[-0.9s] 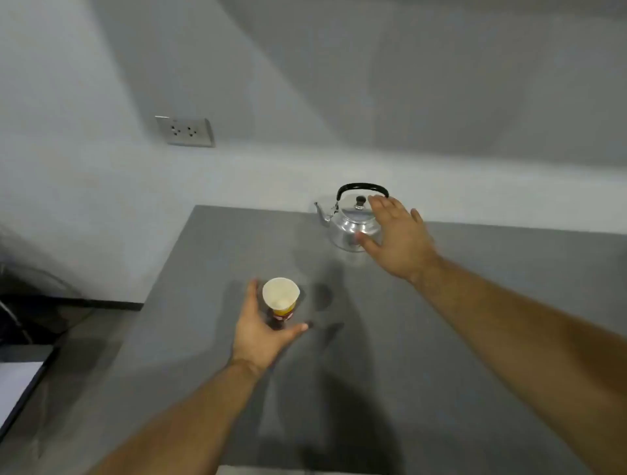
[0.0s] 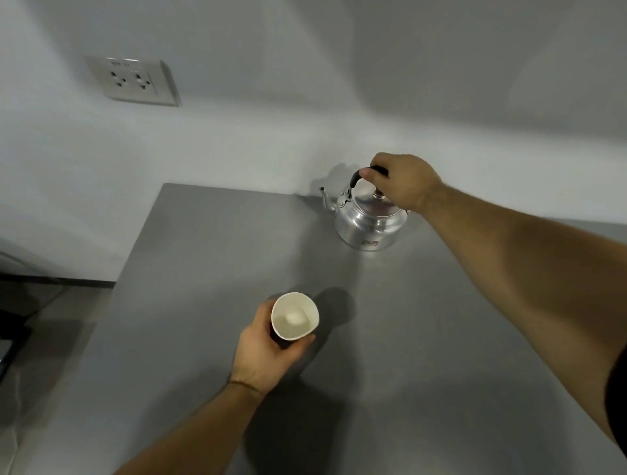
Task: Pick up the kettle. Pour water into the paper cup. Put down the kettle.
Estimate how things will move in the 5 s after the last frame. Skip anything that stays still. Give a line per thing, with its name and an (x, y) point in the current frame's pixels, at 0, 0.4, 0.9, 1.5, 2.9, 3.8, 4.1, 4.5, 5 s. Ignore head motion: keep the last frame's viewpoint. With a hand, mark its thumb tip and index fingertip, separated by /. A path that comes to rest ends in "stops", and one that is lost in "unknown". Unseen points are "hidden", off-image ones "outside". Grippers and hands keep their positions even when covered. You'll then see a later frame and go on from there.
silver kettle with black handle: (370, 217) (395, 233) (405, 319) (398, 345) (420, 327) (424, 322) (397, 336) (387, 315) (364, 247)
left hand: (313, 338)/(288, 300) (314, 339)/(288, 308) (311, 339)/(287, 317) (312, 338)/(286, 312) (311, 337)/(284, 316) (310, 336)/(284, 314) (312, 337)/(284, 317) (312, 339)/(284, 318) (313, 340)/(289, 311)
right hand: (364, 168)/(374, 178) (387, 166)/(387, 176) (380, 231)/(370, 234) (317, 280)/(336, 290) (310, 264)/(343, 270) (309, 262)/(346, 268) (310, 267)/(343, 284) (361, 257)/(359, 272) (363, 191)/(358, 201)

